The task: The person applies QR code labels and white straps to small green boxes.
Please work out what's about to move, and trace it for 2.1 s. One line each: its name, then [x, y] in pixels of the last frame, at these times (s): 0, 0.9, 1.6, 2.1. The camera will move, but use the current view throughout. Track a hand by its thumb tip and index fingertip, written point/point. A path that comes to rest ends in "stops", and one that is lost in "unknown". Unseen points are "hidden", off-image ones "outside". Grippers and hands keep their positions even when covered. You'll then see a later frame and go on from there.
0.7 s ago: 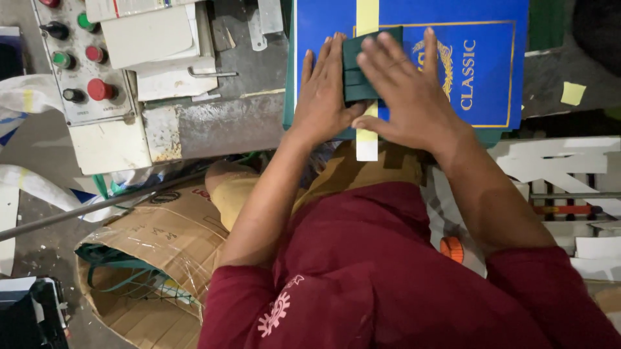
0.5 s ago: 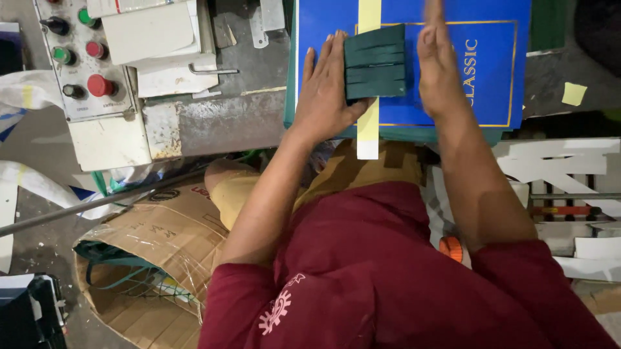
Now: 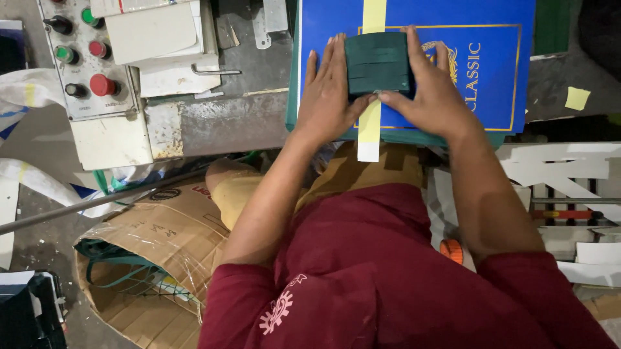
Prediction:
left hand: [373, 97]/[337, 36] [368, 100]/[342, 39] [365, 71]/[344, 76] [369, 75]/[340, 73]
right hand: [380, 101]/[416, 25] [385, 98]/[414, 33] [393, 62]/[401, 74] [390, 68]/[408, 79]

